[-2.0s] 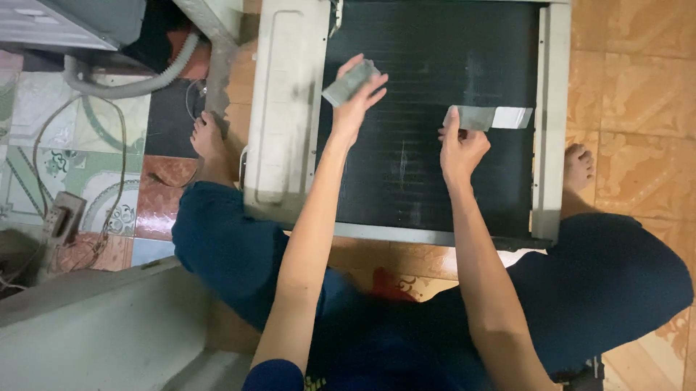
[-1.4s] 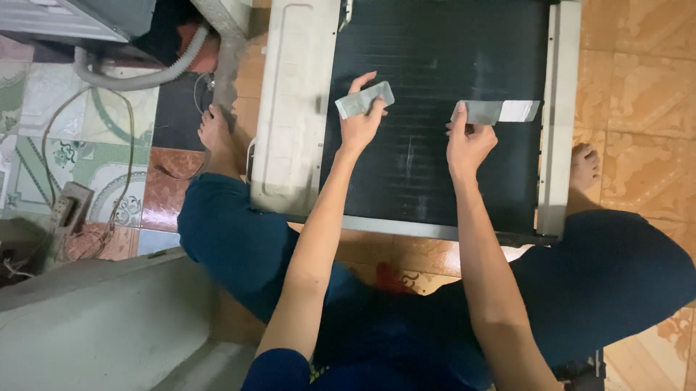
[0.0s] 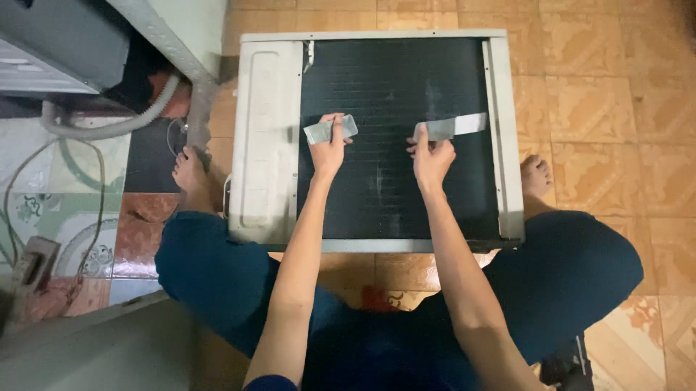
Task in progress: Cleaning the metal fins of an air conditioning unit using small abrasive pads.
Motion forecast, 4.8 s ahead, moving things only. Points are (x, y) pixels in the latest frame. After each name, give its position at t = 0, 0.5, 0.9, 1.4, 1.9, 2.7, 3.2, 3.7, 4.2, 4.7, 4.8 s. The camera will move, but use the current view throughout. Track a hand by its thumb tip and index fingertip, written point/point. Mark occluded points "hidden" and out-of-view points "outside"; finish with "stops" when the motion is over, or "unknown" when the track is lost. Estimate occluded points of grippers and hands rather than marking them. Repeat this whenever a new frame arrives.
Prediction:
plain grey metallic pad: (329, 129) (329, 129) (331, 128) (328, 130) (327, 127) (357, 143) (362, 138) (362, 138) (362, 138) (328, 141) (333, 143)
grey metallic pad with white label: (450, 127) (443, 127) (440, 126) (439, 127) (428, 133) (386, 155) (386, 155) (386, 155) (386, 155) (476, 107) (484, 116)
left hand: (338, 118)/(344, 117) (338, 118)/(343, 116) (340, 118)/(345, 116) (338, 119)/(343, 117) (338, 115)/(341, 109) (344, 146)/(352, 107) (353, 136)/(351, 122) (372, 163)/(359, 123) (372, 161)/(361, 125) (287, 101)/(311, 102) (297, 98)/(314, 102)
right hand: (423, 128)/(416, 141) (418, 127)/(406, 151) (413, 129)/(404, 151) (411, 131)/(405, 153) (404, 126)/(402, 146) (416, 130)/(428, 111) (463, 65)/(515, 34) outside (378, 181)/(389, 135) (527, 97)/(499, 92) (521, 91)/(497, 87)

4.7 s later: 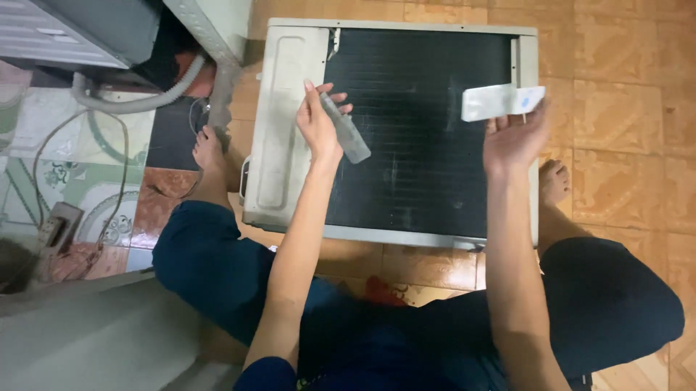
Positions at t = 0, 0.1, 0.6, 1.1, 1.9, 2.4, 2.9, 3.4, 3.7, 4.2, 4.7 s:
plain grey metallic pad: (346, 128) (351, 130) (358, 130) (391, 106) (373, 92) (370, 91) (372, 106) (365, 116) stops
grey metallic pad with white label: (502, 102) (510, 112) (405, 145) (462, 116) (462, 108) (473, 109) (460, 119) (451, 127) (458, 123) (452, 119) (451, 116)
left hand: (306, 85)/(330, 87) (316, 82)/(333, 87) (340, 76)/(331, 78) (397, 99)/(402, 65) (389, 90)/(394, 74) (385, 87)/(398, 72) (388, 105)/(389, 94) (378, 114)/(380, 105) (384, 115)/(378, 105) (383, 114)/(378, 107) (378, 109)/(380, 112)
right hand: (559, 94)/(528, 87) (553, 87)/(527, 82) (387, 115)/(387, 141) (419, 113)/(442, 108) (460, 88)/(448, 80) (454, 95)/(441, 98) (436, 118)/(441, 112) (439, 121)/(430, 123) (440, 116)/(454, 96) (426, 117)/(427, 149) (429, 119)/(440, 154)

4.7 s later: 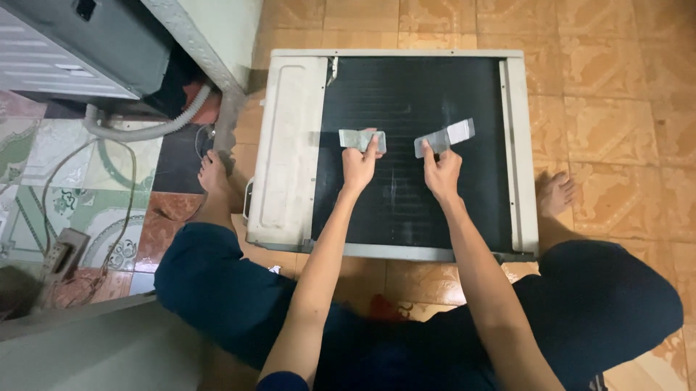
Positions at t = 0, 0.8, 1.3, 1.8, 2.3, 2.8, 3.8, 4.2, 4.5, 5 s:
plain grey metallic pad: (362, 140) (365, 141) (364, 138) (360, 138) (362, 138) (362, 138) (368, 142) (365, 140) (343, 136) (349, 138)
grey metallic pad with white label: (445, 138) (423, 143) (425, 139) (418, 145) (419, 146) (420, 147) (419, 148) (421, 147) (404, 137) (408, 139)
left hand: (377, 133)/(379, 136) (383, 135)/(382, 145) (381, 133)/(382, 146) (379, 130)/(378, 158) (383, 132)/(380, 155) (380, 132)/(380, 149) (392, 137)/(378, 155) (392, 142)/(375, 135) (373, 132)/(360, 126) (379, 131)/(368, 130)
right hand: (425, 141)/(437, 174) (402, 142)/(399, 151) (403, 139)/(398, 149) (393, 146)/(397, 153) (395, 145)/(409, 128) (399, 145)/(407, 132) (394, 145)/(401, 134) (395, 145)/(405, 143) (406, 135)/(406, 141) (491, 111)/(461, 102)

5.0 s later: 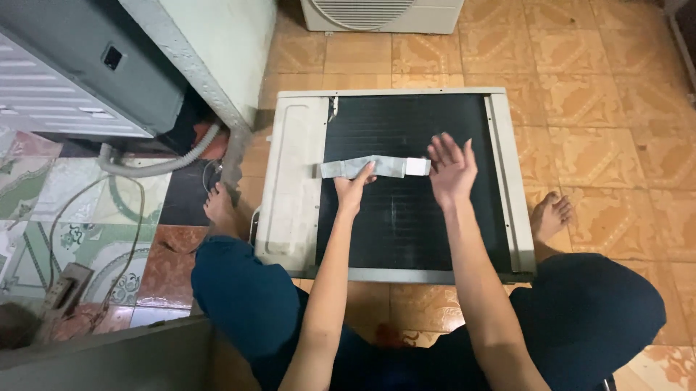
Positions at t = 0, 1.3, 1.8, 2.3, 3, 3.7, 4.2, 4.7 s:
plain grey metallic pad: (347, 167) (347, 167) (344, 168) (343, 169) (354, 167) (359, 168) stops
grey metallic pad with white label: (400, 166) (387, 161) (392, 157) (398, 153) (418, 169) (415, 173) stops
left hand: (374, 160)/(364, 159) (371, 164)/(362, 162) (367, 160)/(354, 158) (372, 162)/(358, 161) (379, 165)/(364, 162) (384, 167)/(379, 169) (383, 164)/(382, 173) (384, 165)/(376, 184)
right hand: (472, 138)/(446, 132) (377, 174)/(377, 154) (385, 179)/(387, 186) (385, 177)/(398, 165) (399, 167)/(394, 182) (398, 168)/(390, 183) (397, 170)/(390, 184) (395, 172)/(395, 182)

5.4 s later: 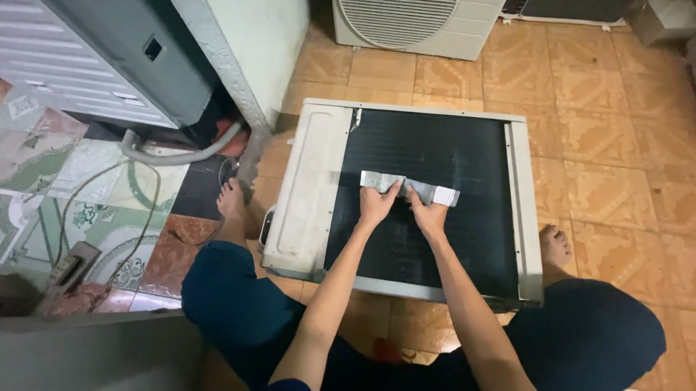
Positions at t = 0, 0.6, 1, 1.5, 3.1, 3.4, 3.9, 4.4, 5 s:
grey metallic pad with white label: (431, 192) (433, 196) (427, 197) (427, 199) (566, 266) (580, 249) (609, 212) (447, 203) (427, 207)
right hand: (410, 191)/(421, 190) (409, 195)/(429, 181) (402, 197)/(427, 181) (404, 198)/(430, 183) (581, 259)/(609, 269) (561, 283)/(591, 267) (593, 213)/(605, 216) (461, 204)/(452, 172) (444, 192)/(459, 178)

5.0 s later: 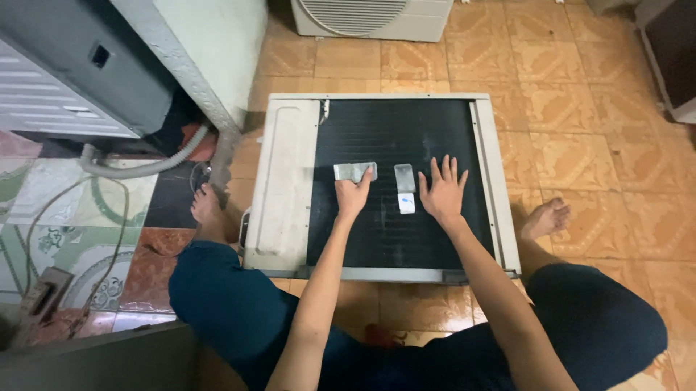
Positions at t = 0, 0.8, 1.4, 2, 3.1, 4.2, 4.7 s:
grey metallic pad with white label: (405, 188) (405, 188) (416, 180) (424, 169) (426, 186) (439, 186) (441, 188)
left hand: (370, 168)/(362, 182) (373, 173)/(364, 181) (375, 170)/(367, 177) (375, 168)/(369, 178) (374, 167)/(368, 180) (371, 168)/(364, 154) (386, 175)/(372, 159)
right hand: (419, 173)/(432, 158) (391, 219)/(396, 176) (411, 196)/(412, 169) (423, 183)/(424, 165) (408, 184)/(418, 178) (422, 178)/(432, 167) (418, 174)/(414, 171)

